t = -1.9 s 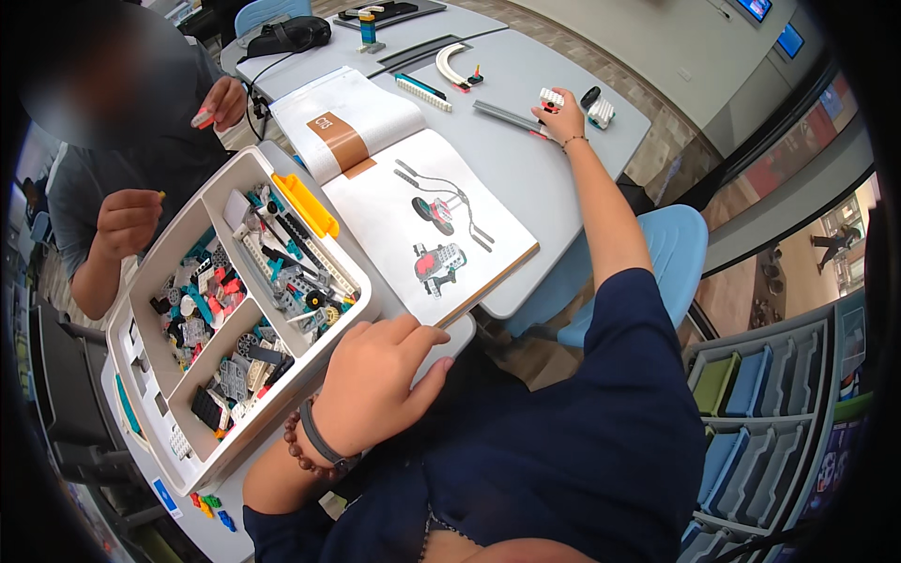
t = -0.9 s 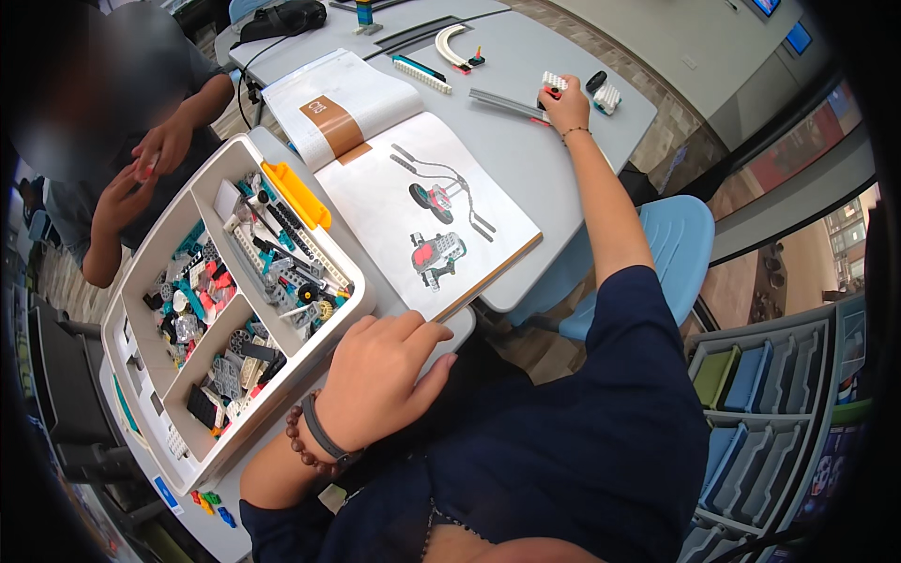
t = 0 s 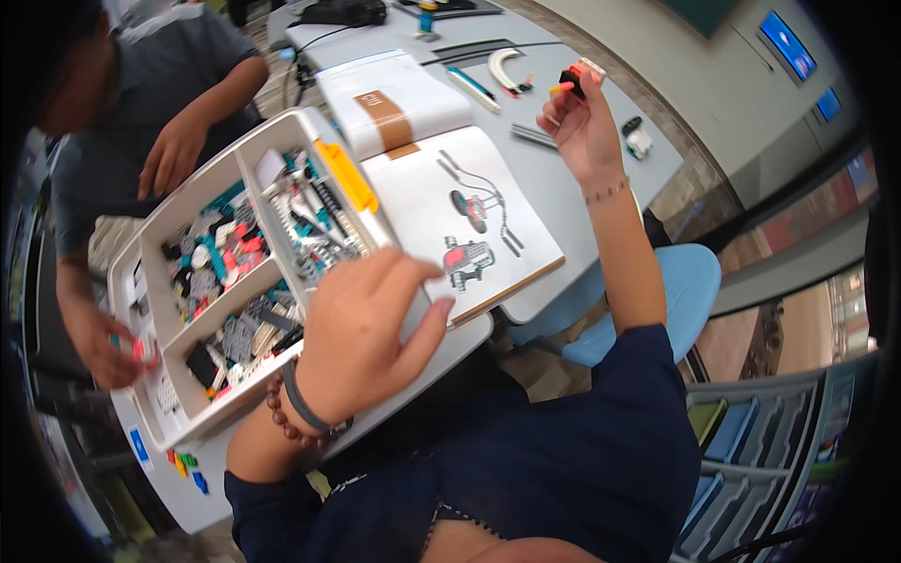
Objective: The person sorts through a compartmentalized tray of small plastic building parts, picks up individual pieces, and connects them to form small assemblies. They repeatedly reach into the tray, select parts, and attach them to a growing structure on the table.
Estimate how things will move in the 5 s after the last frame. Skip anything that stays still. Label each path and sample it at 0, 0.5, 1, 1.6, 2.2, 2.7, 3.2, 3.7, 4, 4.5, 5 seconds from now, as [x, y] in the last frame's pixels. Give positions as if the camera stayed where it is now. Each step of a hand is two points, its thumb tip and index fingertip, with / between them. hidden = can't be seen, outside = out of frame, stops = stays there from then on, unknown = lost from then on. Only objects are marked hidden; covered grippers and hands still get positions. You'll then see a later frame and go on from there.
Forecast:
white, coral and black brick assembly: [580, 77] [328, 234] [383, 129] [336, 287] [390, 221] [370, 192] [358, 312] [397, 224] [384, 211] [334, 241] [237, 262]
small coral piece: [566, 86] hidden hidden [299, 281] [225, 263] [169, 248] hidden hidden hidden hidden hidden
short yellow axle: hidden hidden hidden hidden [354, 194] [338, 192] [309, 307] hidden hidden hidden hidden
short yellow axle: [556, 90] [434, 134] [207, 280] hidden hidden hidden hidden hidden hidden hidden hidden
left hand: [434, 307]/[433, 282] [303, 291]/[293, 289] [216, 295]/[203, 292] [301, 293]/[282, 286] [194, 270]/[195, 279] [172, 263]/[172, 234] [310, 316]/[298, 304] [301, 301]/[292, 298] [276, 293]/[273, 264] [270, 310]/[255, 268] [222, 297]/[206, 275]
right hand: [591, 78]/[565, 84] [316, 288]/[292, 217] [358, 172]/[339, 123] [306, 269]/[318, 284] [353, 197]/[367, 220] [330, 212]/[339, 203] [318, 307]/[330, 305] [361, 217]/[369, 212] [348, 230]/[341, 211] [348, 216]/[309, 198] [240, 289]/[227, 225]

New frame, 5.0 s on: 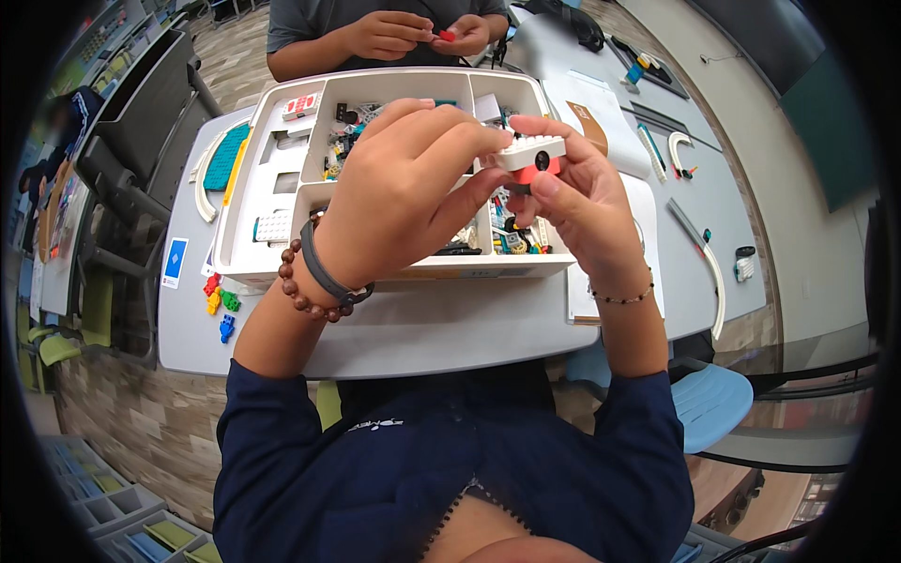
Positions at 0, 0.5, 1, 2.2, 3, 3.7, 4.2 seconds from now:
white, coral and black brick assembly: [531, 158] [427, 134] [344, 82] [264, 111] [289, 174] [294, 172] [300, 181]
left hand: [486, 173]/[504, 146] [391, 141]/[392, 119] [323, 111]/[311, 99] [242, 120]/[254, 96] [246, 133]/[249, 113] [251, 132]/[255, 112] [256, 131]/[259, 112]
right hand: [534, 178]/[516, 126] [450, 128]/[422, 121] [343, 123]/[376, 90] [297, 102]/[296, 92] [290, 178]/[298, 154] [288, 174]/[307, 156] [287, 169]/[311, 149]

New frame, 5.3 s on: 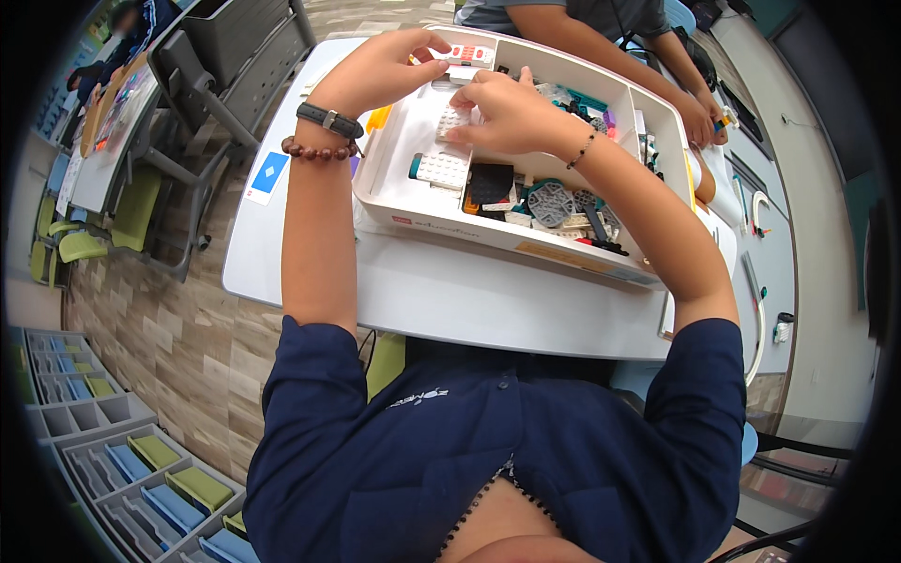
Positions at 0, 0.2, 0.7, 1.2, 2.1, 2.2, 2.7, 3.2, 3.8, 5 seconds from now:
left hand: [445, 66]/[444, 51] [443, 66]/[441, 53] [441, 67]/[442, 51] [436, 74]/[438, 61] [553, 163]/[586, 136] [591, 215]/[626, 188] [602, 386]/[605, 382] [608, 369]/[613, 368] stops
right hand: [455, 136]/[464, 107] [455, 140]/[465, 107] [457, 148]/[467, 107] [452, 157]/[459, 120] [755, 299]/[762, 295] stops

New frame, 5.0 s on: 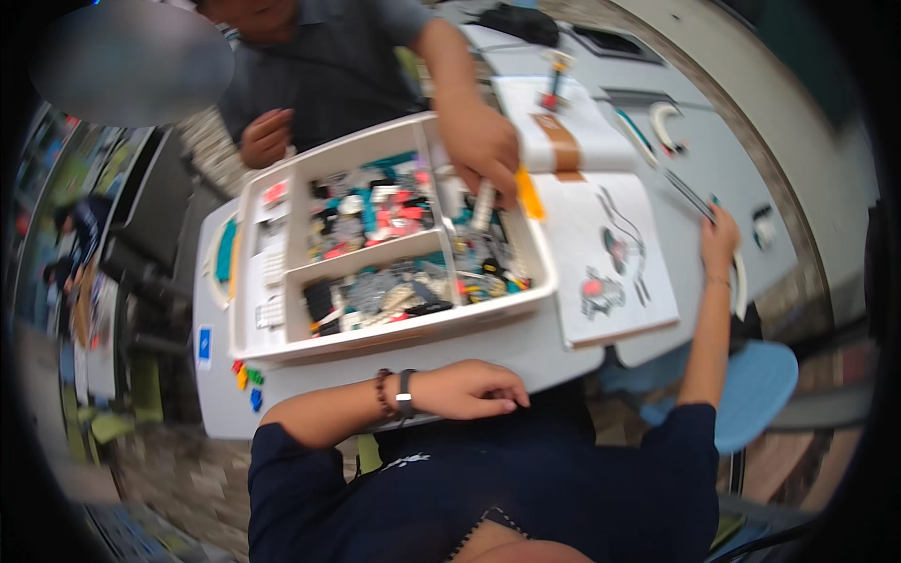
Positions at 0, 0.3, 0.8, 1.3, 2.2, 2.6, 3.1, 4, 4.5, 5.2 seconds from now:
white and teal motor block: [763, 229] [763, 229] [763, 229] [765, 221] [589, 233] [431, 257] [571, 174] [476, 231] [539, 193] [357, 248]
large black wheel: [762, 213] [762, 213] [762, 213] [759, 206] [535, 229] [399, 264] [282, 248] [398, 261] [442, 267] [227, 290]
left hand: [512, 410]/[525, 405] [517, 409]/[528, 405] [504, 399]/[514, 396] [504, 407]/[514, 404] [555, 316]/[459, 152] [470, 257]/[430, 198] [376, 229]/[312, 185] [456, 236]/[447, 232] [469, 252]/[459, 239] [234, 225]/[257, 226]
right hand: [705, 218]/[710, 204] [715, 212]/[720, 196] [687, 213]/[694, 200] [748, 212]/[775, 233] [576, 239]/[627, 144] [466, 248]/[452, 154] [532, 191]/[579, 128] [467, 247]/[495, 170] [570, 170]/[558, 126] [405, 204]/[400, 162]

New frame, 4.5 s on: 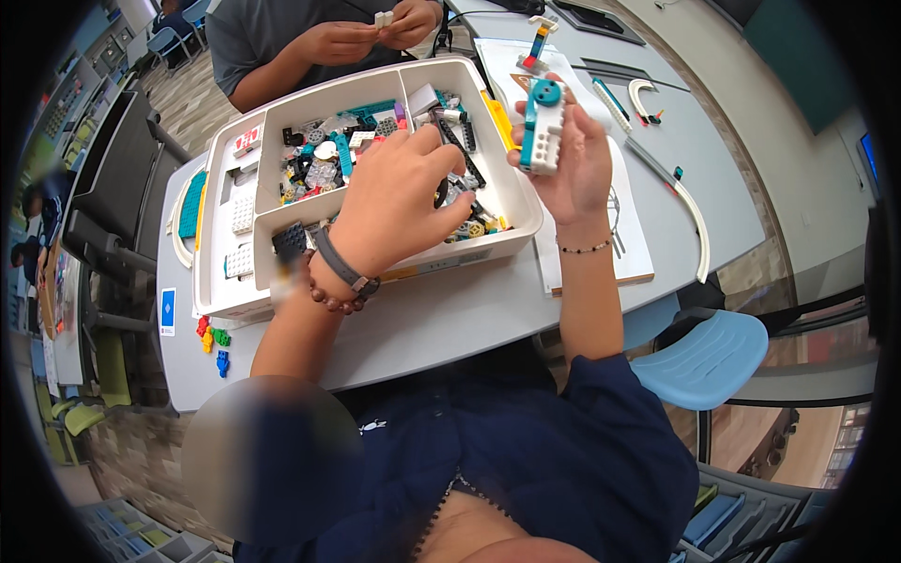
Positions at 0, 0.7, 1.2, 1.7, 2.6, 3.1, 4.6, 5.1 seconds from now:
white and teal motor block: [542, 127] [362, 160] [231, 139] [219, 160] [234, 176] [235, 176] [237, 174] [244, 176]
large black wheel: [441, 191] [184, 236] [168, 280] [159, 267] [170, 278] [171, 278] [173, 277] [153, 288]
left hand: [460, 187]/[451, 174] [213, 152]/[236, 157] [172, 230]/[190, 235] [182, 234]/[193, 240] [179, 237]/[190, 244] [180, 236]/[192, 245] [184, 236]/[195, 245] [161, 238]/[188, 242]
right hand: [565, 117]/[554, 78] [402, 130]/[395, 95] [250, 114]/[263, 101] [226, 140]/[215, 140] [236, 184]/[231, 161] [249, 183]/[230, 164] [248, 176]/[230, 162] [256, 178]/[237, 166]

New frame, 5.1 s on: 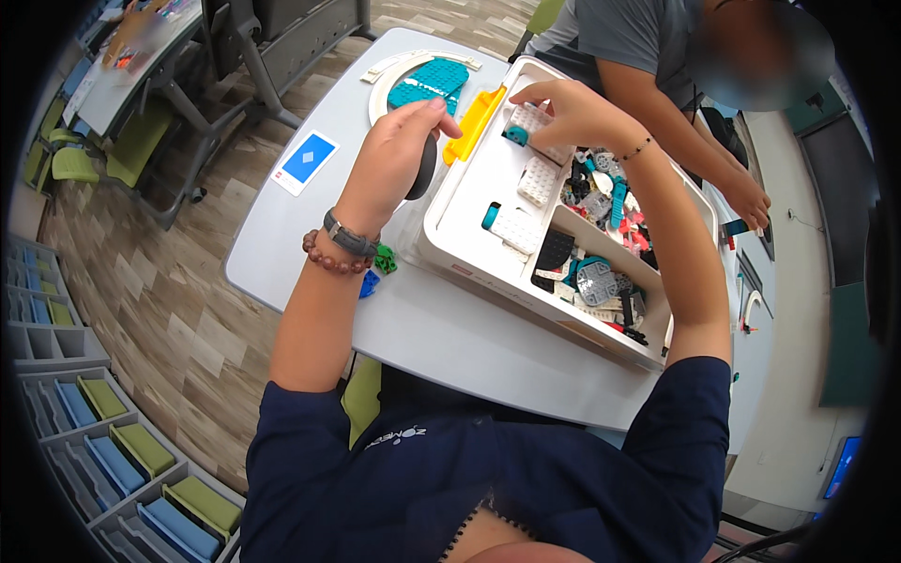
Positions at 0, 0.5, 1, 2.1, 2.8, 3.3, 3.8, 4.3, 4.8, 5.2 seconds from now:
white and teal motor block: [535, 131] [535, 129] hidden [564, 144] [564, 144] [564, 144] [564, 144] [564, 144] hidden hidden
large black wheel: [422, 166] [413, 164] [568, 218] [715, 320] [694, 217] [681, 326] [670, 367] [675, 315] [675, 253] [642, 243]
small black round piece: hidden hidden hidden [680, 337] [646, 317] [686, 323] [684, 315] [678, 320] [672, 324] [668, 326]
short yellow axle: hidden hidden hidden hidden [653, 326] [702, 334] [747, 331] hidden hidden hidden
left hand: [432, 103]/[452, 138] [426, 99]/[449, 133] [577, 186]/[588, 174] [737, 288]/[732, 283] [728, 182]/[718, 168] [691, 339]/[701, 308] [707, 353]/[692, 341] [683, 333]/[688, 306] [686, 257]/[690, 207] [645, 236]/[652, 218]
right hand: [535, 141]/[514, 104] [546, 144]/[537, 104] [655, 329]/[656, 287] [709, 312]/[710, 305] [658, 327]/[663, 324] [701, 335]/[701, 330] [734, 332]/[735, 329] [698, 316]/[699, 313] [713, 315]/[716, 307] [702, 316]/[706, 308]

